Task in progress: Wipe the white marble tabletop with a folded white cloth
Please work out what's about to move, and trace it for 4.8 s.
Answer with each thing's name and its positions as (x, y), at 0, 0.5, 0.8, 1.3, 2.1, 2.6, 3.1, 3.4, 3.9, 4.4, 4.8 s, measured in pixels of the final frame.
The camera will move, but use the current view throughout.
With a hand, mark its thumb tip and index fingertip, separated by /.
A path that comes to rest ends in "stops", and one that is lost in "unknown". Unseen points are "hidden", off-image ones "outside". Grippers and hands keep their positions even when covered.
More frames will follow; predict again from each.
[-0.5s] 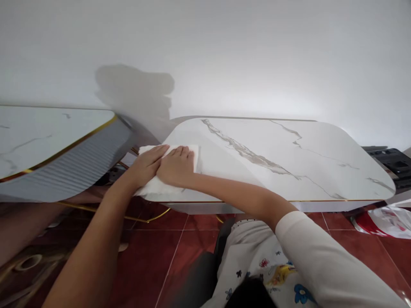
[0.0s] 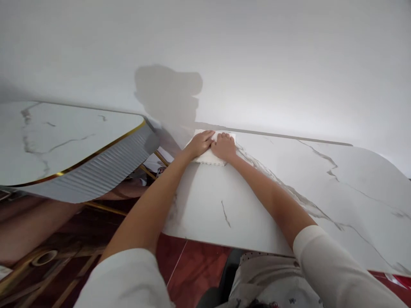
folded white cloth: (213, 149) (220, 138) (219, 141) (194, 181) (234, 183) (238, 141) (239, 137) (237, 145) (226, 178) (255, 214) (257, 155)
left hand: (213, 139)/(217, 134) (221, 128)/(226, 129) (218, 132)/(223, 128) (192, 173)/(199, 159) (232, 170)/(234, 160) (239, 133)/(242, 130) (240, 128)/(243, 131) (237, 137)/(242, 133) (222, 170)/(230, 157) (254, 200)/(256, 182) (257, 146)/(260, 144)
right hand: (214, 141)/(218, 136) (221, 129)/(225, 129) (218, 135)/(224, 128) (189, 178)/(201, 158) (234, 176)/(234, 161) (242, 135)/(243, 130) (242, 131)/(244, 130) (240, 139)/(243, 135) (227, 171)/(231, 156) (261, 202)/(259, 184) (261, 148)/(260, 144)

